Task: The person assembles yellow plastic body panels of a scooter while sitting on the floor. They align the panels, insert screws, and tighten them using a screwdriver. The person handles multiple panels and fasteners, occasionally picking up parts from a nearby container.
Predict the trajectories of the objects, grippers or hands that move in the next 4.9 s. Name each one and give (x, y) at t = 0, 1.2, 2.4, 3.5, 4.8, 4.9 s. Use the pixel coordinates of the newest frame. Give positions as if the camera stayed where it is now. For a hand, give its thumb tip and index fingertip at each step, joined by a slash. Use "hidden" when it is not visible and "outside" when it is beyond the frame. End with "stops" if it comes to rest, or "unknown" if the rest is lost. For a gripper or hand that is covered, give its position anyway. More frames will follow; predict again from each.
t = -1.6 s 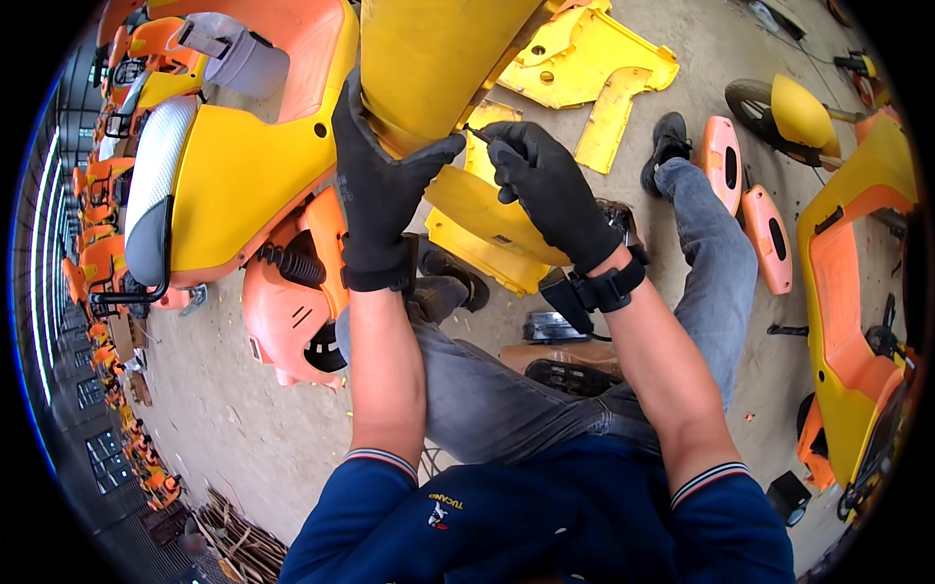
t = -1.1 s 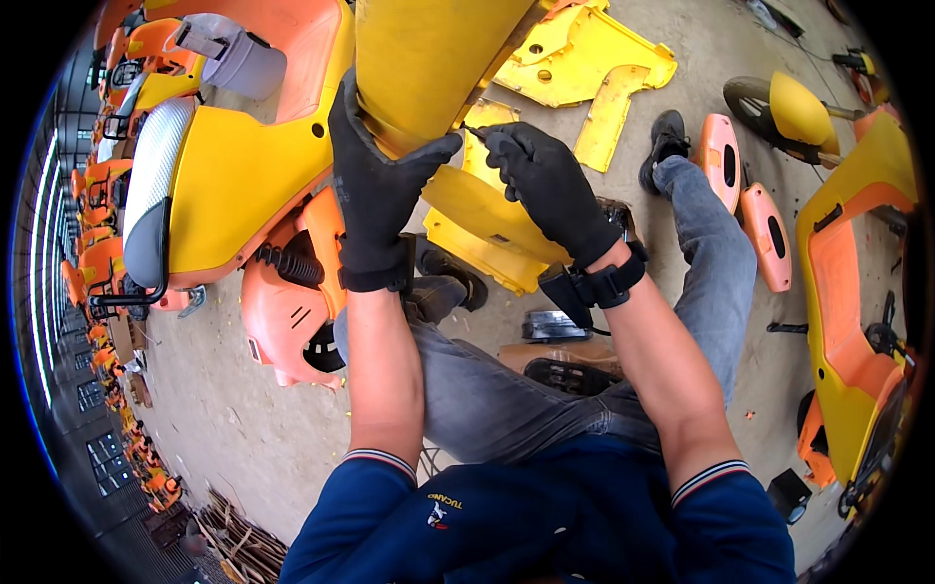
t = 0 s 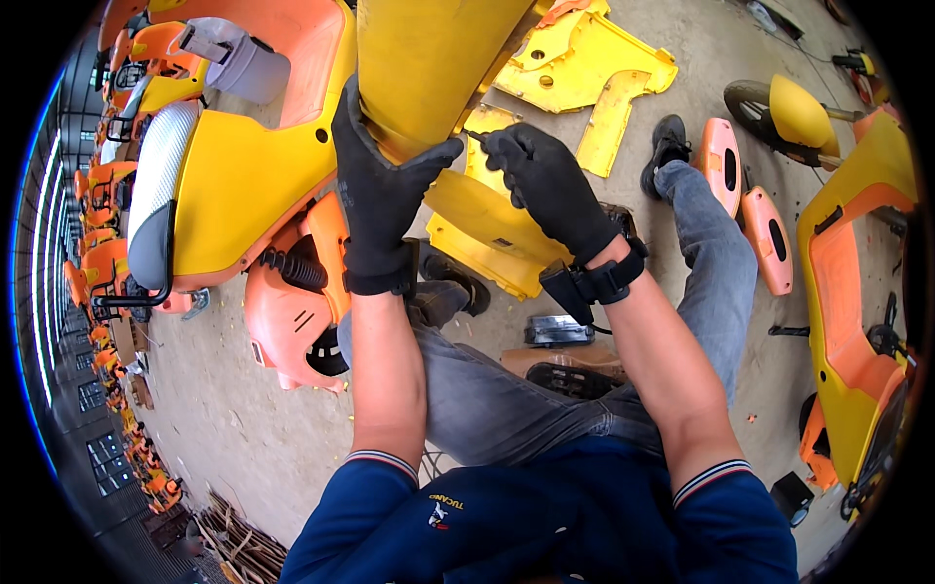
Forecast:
large yellow scooter side panel: (428, 99) (452, 76) (447, 86) (447, 86) (463, 120) (465, 121)
small black screwdriver: (482, 139) (506, 138) (515, 132) (509, 103) hidden hidden
left hand: (456, 144)/(373, 81) (463, 145)/(372, 78) (479, 145)/(375, 75) (449, 127)/(391, 76) (441, 119)/(450, 97) (442, 120)/(452, 100)
right hand: (490, 150)/(494, 152) (510, 147)/(508, 146) (518, 140)/(517, 126) (510, 108)/(498, 100) (482, 105)/(475, 80) (489, 106)/(482, 85)

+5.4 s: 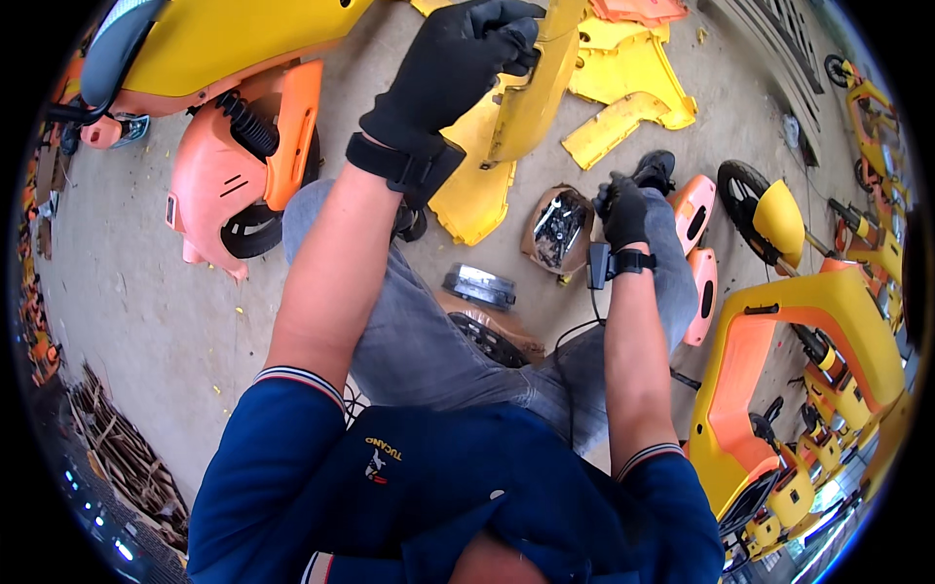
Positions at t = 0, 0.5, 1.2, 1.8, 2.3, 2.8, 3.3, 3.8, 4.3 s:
large yellow scooter side panel: (552, 58) (538, 76) (564, 68) (538, 50) (537, 48) (536, 41) (563, 10) (555, 14) (573, 2)
left hand: (526, 29)/(535, 20) (524, 10)/(526, 10) (544, 48)/outside outside outside (460, 0)/outside (525, 17)/(538, 1) (523, 25)/(530, 11) (543, 41)/(557, 26)
right hand: (617, 177)/(608, 173) (544, 262)/(547, 250) (536, 254)/(538, 257) (543, 225)/(554, 213) (552, 218)/(557, 215) (540, 237)/(551, 220) (556, 225)/(558, 225) (595, 71)/(589, 67) (565, 59)/(567, 55)

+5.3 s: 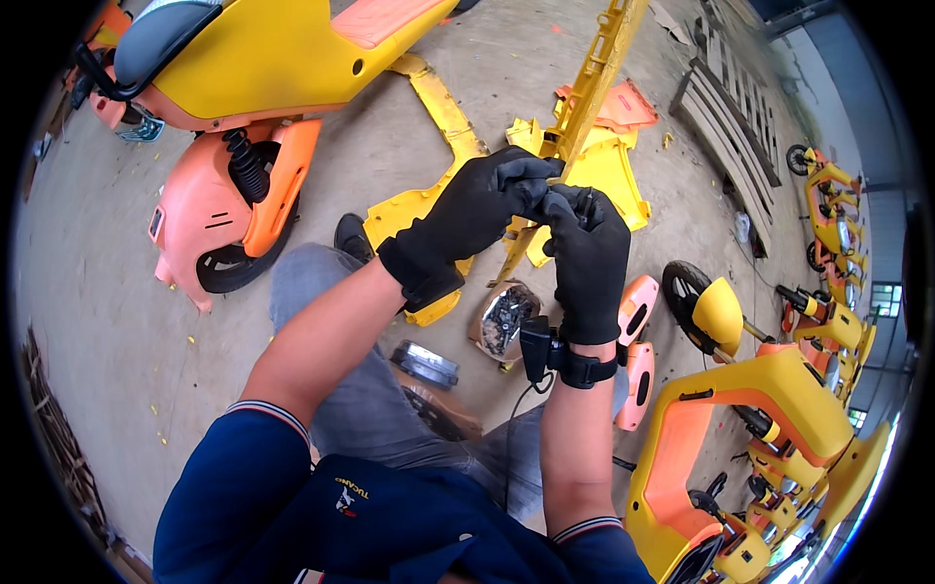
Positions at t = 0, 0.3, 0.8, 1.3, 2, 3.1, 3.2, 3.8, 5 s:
large yellow scooter side panel: (570, 143) (580, 148) (588, 152) (591, 155) (600, 161) (584, 145) (585, 145) (578, 130) (571, 129)
small black screwdriver: (584, 201) (596, 213) (600, 220) (602, 225) (602, 232) (594, 256) (597, 258) (580, 283) (580, 201)
left hand: (542, 187)/(555, 171) (556, 212)/(564, 177) (563, 219)/(573, 184) (568, 227)/(575, 188) (567, 225)/(578, 193) (558, 209)/(572, 179) (558, 208)/(571, 179) (547, 204)/(568, 164) (549, 203)/(564, 160)
right hand: (554, 200)/(550, 199) (567, 209)/(561, 209) (574, 215)/(568, 214) (581, 218)/(569, 223) (580, 223)/(571, 229) (581, 268)/(581, 237) (581, 272)/(582, 239) (582, 287)/(584, 271) (584, 224)/(592, 194)

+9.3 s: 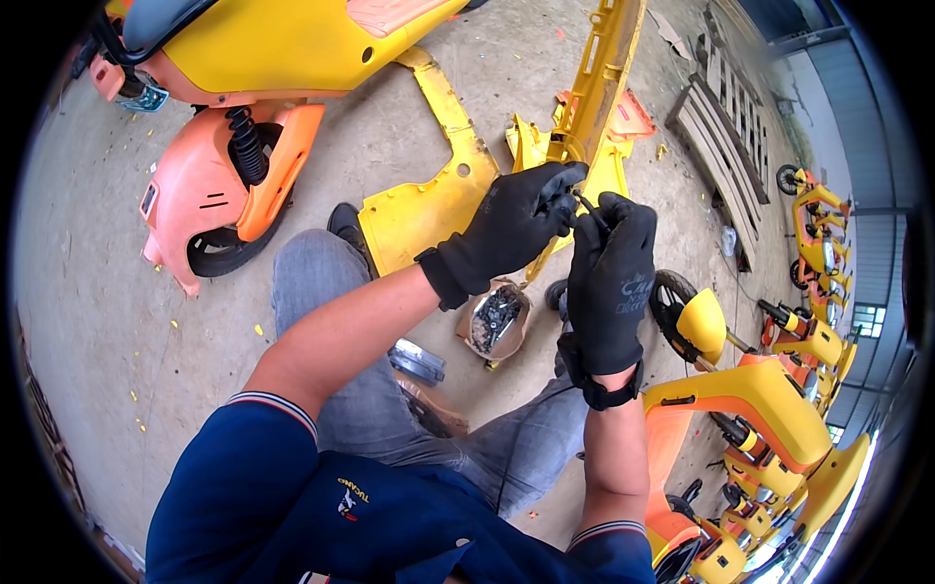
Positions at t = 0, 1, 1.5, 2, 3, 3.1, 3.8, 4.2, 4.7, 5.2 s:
large yellow scooter side panel: (586, 140) (585, 141) (586, 141) (585, 141) (588, 148) (595, 157) (594, 152) (614, 169) (604, 183) (605, 239)
left hand: (569, 205)/(579, 172) (569, 203)/(578, 168) (569, 203)/(579, 169) (568, 202)/(578, 166) (575, 211)/(582, 179) (577, 219)/(585, 188) (571, 211)/(583, 178) (575, 212)/(585, 185) (565, 259)/(569, 216) (550, 271)/(548, 226)
right hand: (582, 220)/(607, 205) (590, 218)/(616, 194) (586, 219)/(618, 190) (581, 221)/(602, 209) (598, 223)/(588, 224) (602, 236)/(592, 230) (523, 287)/(553, 261) (486, 277)/(526, 247) (593, 256)/(596, 257) (645, 271)/(644, 268)

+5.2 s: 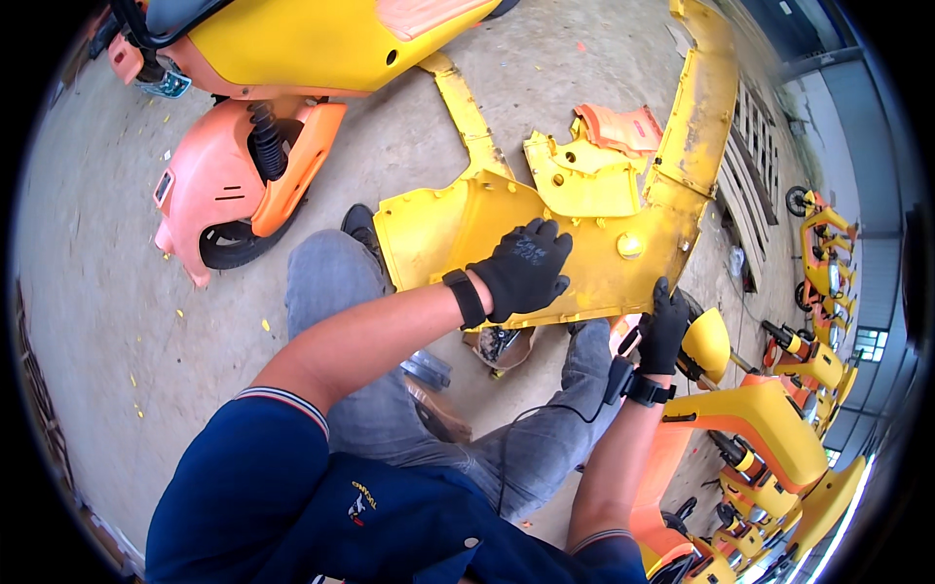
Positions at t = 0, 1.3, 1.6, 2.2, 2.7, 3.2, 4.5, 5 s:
large yellow scooter side panel: (621, 255) (607, 268) (599, 261) (577, 250) (558, 228) (497, 164) stops
left hand: (563, 284)/(563, 239) (534, 261)/(536, 254) (533, 250)/(535, 242) (535, 252)/(526, 232) (543, 265)/(538, 231) (547, 260)/(549, 221) (547, 267)/(555, 227) (544, 260)/(555, 217)
right hand: (655, 287)/(654, 285) (624, 340)/(625, 329) (519, 377)/(521, 371) (507, 374)/(507, 375) (522, 340)/(520, 332) (513, 258)/(505, 265) (525, 300)/(530, 295) (542, 244)/(538, 243)

